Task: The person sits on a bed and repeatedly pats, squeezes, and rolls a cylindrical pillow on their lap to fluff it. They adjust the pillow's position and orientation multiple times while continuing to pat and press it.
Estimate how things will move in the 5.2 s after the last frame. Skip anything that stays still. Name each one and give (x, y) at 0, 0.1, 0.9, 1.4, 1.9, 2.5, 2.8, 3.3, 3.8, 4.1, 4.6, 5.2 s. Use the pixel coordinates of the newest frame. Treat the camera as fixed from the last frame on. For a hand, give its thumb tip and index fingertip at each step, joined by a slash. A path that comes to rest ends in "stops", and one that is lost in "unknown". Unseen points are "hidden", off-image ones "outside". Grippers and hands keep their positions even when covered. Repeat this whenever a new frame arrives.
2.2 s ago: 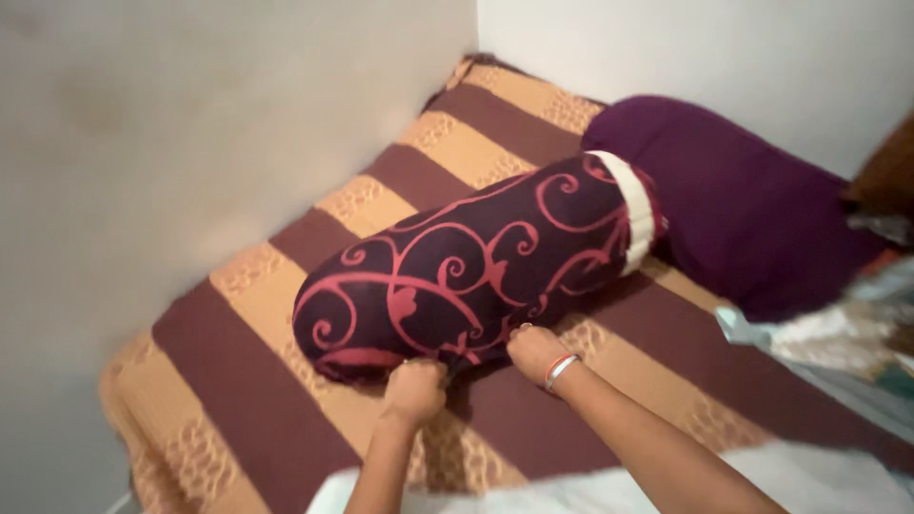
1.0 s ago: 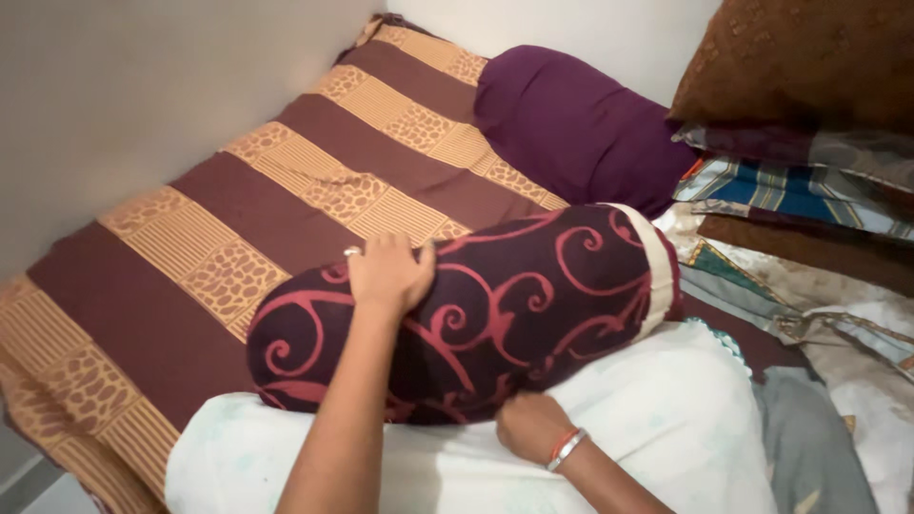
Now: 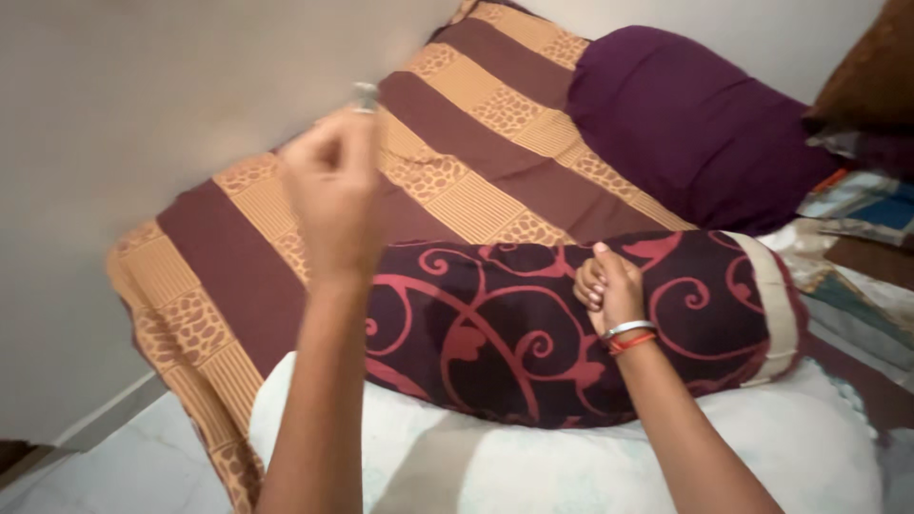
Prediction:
left hand: (358, 132)/(365, 179) (309, 190)/(325, 229) (455, 239)/(447, 257) (521, 259)/(516, 285) (519, 257)/(512, 282) (512, 259)/(508, 283) (511, 259)/(505, 283) (514, 263)/(509, 286) (536, 214)/(529, 245) (561, 197)/(557, 224) (560, 264)/(553, 287) (702, 257)/(687, 278)
right hand: (602, 247)/(610, 282) (598, 246)/(604, 281) (585, 234)/(587, 263) (576, 239)/(575, 267) (702, 236)/(671, 279) (731, 247)/(733, 274) (907, 150)/(879, 193) (855, 166)/(799, 203) (587, 256)/(571, 267) (590, 261)/(573, 272) (796, 168)/(747, 203) (729, 241)/(721, 275)

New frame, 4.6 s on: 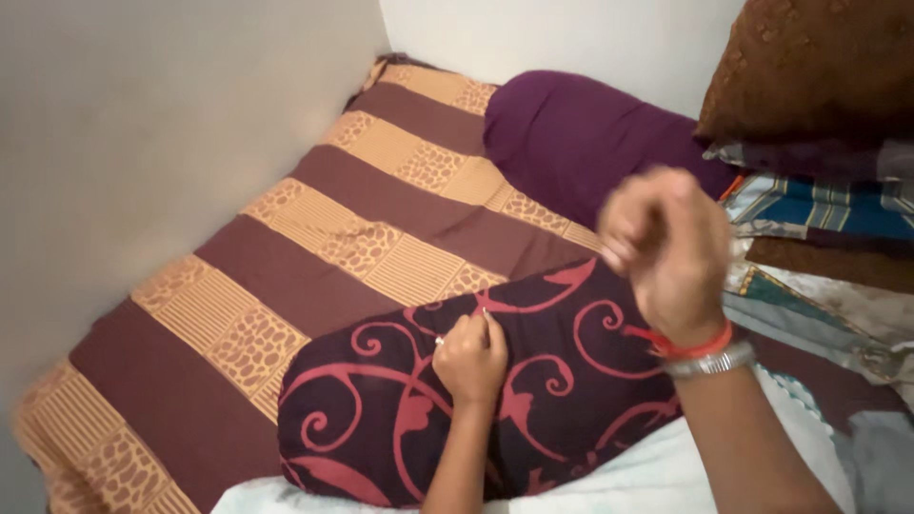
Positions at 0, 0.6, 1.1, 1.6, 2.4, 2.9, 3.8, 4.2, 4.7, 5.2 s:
dark bolster pillow with pink swirls: (503, 385) (495, 386) (485, 382) (498, 386) (515, 369) (521, 377) (513, 364) (500, 373) (515, 370) (487, 379)
left hand: (486, 313)/(483, 338) (610, 286)/(602, 308) (621, 308)/(608, 331) (483, 330)/(472, 356) (344, 339)/(350, 356) (284, 347)/(306, 380) (269, 324)/(308, 361) (283, 309)/(327, 354) (366, 309)/(397, 352) (441, 295)/(466, 339)
right hand: (658, 202)/(627, 239) (637, 260)/(638, 293) (676, 263)/(679, 293) (694, 205)/(696, 263) (438, 217)/(468, 270) (352, 334)/(364, 349) (351, 231)/(377, 278) (417, 324)/(432, 351) (550, 231)/(563, 281) (587, 215)/(599, 254)

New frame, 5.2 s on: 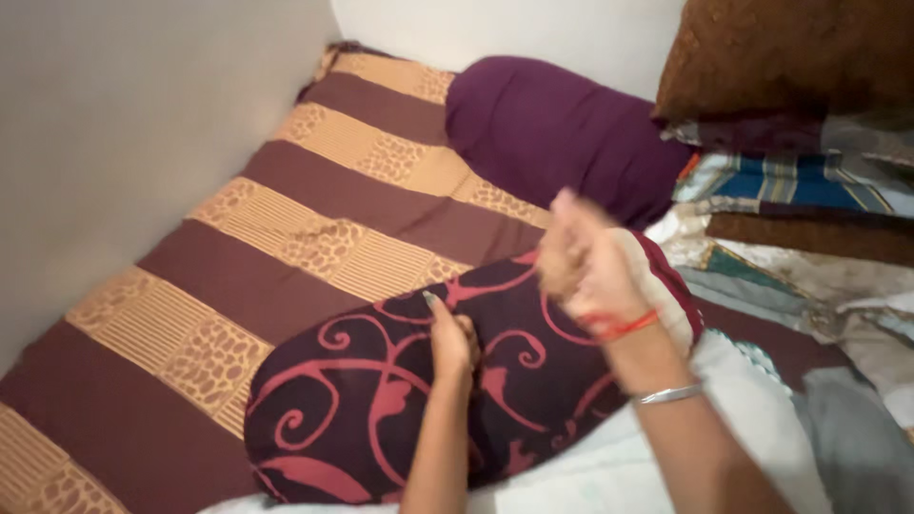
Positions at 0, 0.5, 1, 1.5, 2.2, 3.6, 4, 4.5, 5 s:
dark bolster pillow with pink swirls: (476, 371) (479, 374) (477, 375) (481, 380) (492, 362) (473, 356) (474, 359) (490, 362) (499, 360)
left hand: (427, 290)/(453, 333) (506, 250)/(527, 300) (563, 277)/(581, 324) (419, 308)/(384, 299) (352, 295)/(349, 303) (546, 299)/(535, 318) (534, 314)/(527, 331) (401, 350)/(399, 371) (243, 356)/(268, 403)
right hand: (567, 203)/(580, 241) (580, 261)/(591, 286) (661, 255)/(672, 295) (560, 253)/(572, 233) (614, 228)/(622, 241) (708, 163)/(736, 198) (542, 302)/(545, 324) (486, 258)/(519, 292) (423, 331)/(435, 346)

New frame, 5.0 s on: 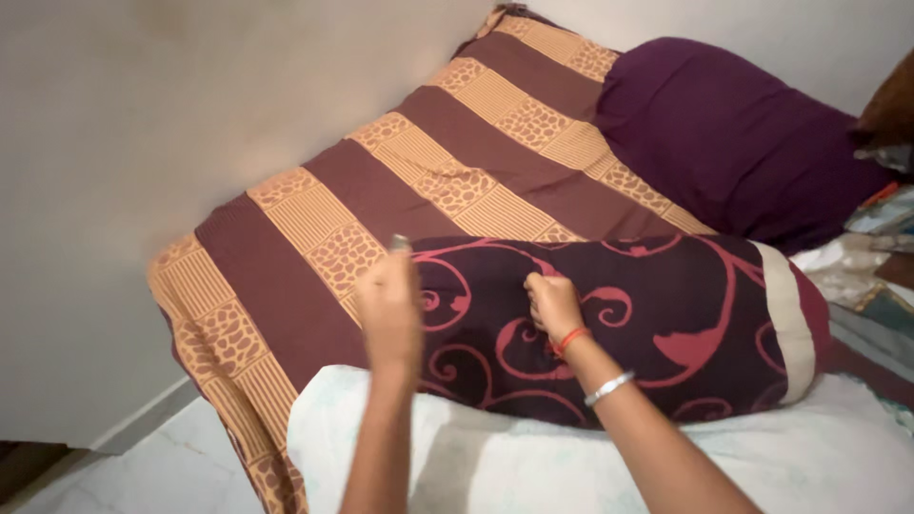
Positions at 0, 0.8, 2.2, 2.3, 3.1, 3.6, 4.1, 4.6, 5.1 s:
dark bolster pillow with pink swirls: (600, 328) (597, 343) (609, 330) (602, 330) (577, 316) (571, 315) (564, 321) (543, 327) (564, 316)
left hand: (396, 250)/(408, 295) (402, 276)/(415, 314) (396, 175)/(408, 223) (394, 160)/(407, 207) (557, 223)/(547, 264) (569, 261)/(558, 286) (695, 258)/(682, 282) (675, 277)/(660, 299) (523, 248)/(483, 243)
right hand: (530, 282)/(540, 299) (464, 319)/(476, 340) (480, 273)/(490, 294) (479, 275)/(490, 297) (590, 259)/(600, 282) (766, 224)/(761, 268) (779, 242)/(780, 274) (731, 248)/(733, 273) (670, 232)/(697, 214)

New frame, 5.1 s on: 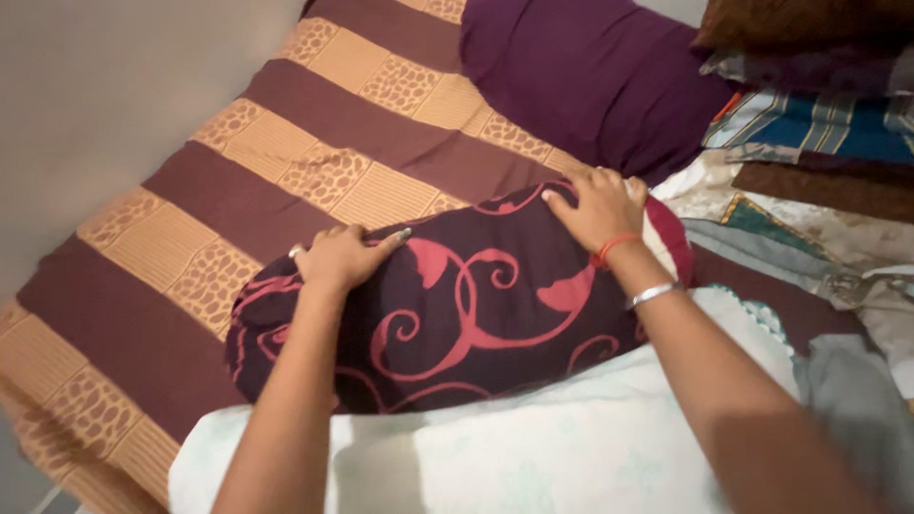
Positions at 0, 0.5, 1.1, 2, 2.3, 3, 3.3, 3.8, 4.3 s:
dark bolster pillow with pink swirls: (460, 300) (469, 315) (464, 288) (465, 299) (460, 302) (462, 303) (474, 290) (472, 297) (481, 292)
left hand: (402, 237)/(363, 239) (384, 249)/(374, 256) (396, 285)/(387, 303) (554, 226)/(539, 249) (554, 231)/(541, 254) (512, 217)/(513, 231) (448, 251)/(437, 276) (450, 253)/(442, 276) (348, 267)/(347, 297)
right hand: (546, 194)/(570, 171) (572, 191)/(587, 208) (623, 223)/(636, 253) outside/(879, 184) (620, 196)/(635, 229) (549, 244)/(563, 273) (569, 192)/(600, 218) (489, 267)/(508, 284) (500, 164)/(535, 200)

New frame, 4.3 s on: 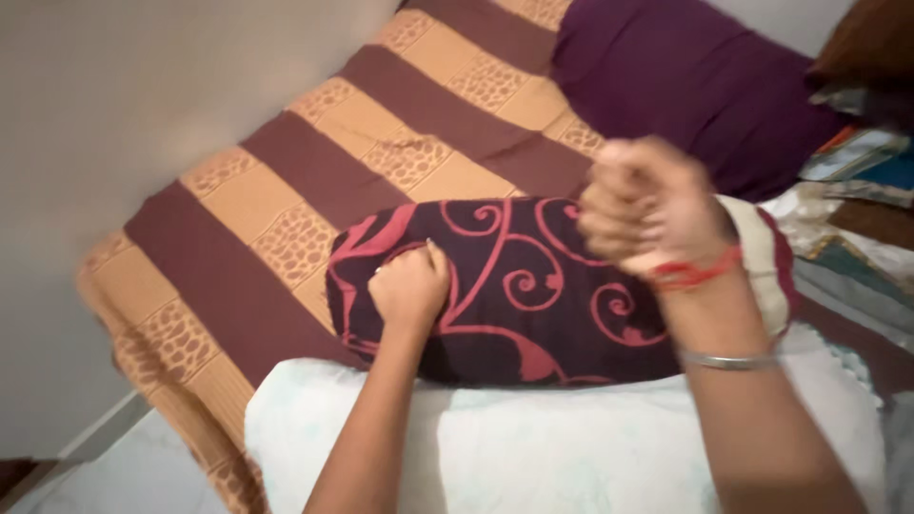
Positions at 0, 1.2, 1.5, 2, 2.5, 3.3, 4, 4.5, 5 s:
dark bolster pillow with pink swirls: (557, 291) (565, 299) (562, 294) (548, 301) (575, 304) (556, 311) (576, 320) (566, 302) (554, 284)
left hand: (432, 250)/(426, 279) (393, 254)/(416, 309) (290, 246)/(323, 286) (345, 244)/(376, 284) (346, 259)/(380, 297) (458, 259)/(423, 230) (452, 281)/(430, 308) (450, 239)/(440, 262) (427, 195)/(420, 230)
right hand: (617, 164)/(650, 203) (476, 211)/(512, 260) (419, 304)/(443, 324) (394, 257)/(435, 279) (436, 290)/(464, 319) (580, 238)/(617, 225) (613, 288)/(663, 315) (604, 259)/(644, 283) (624, 188)/(636, 225)

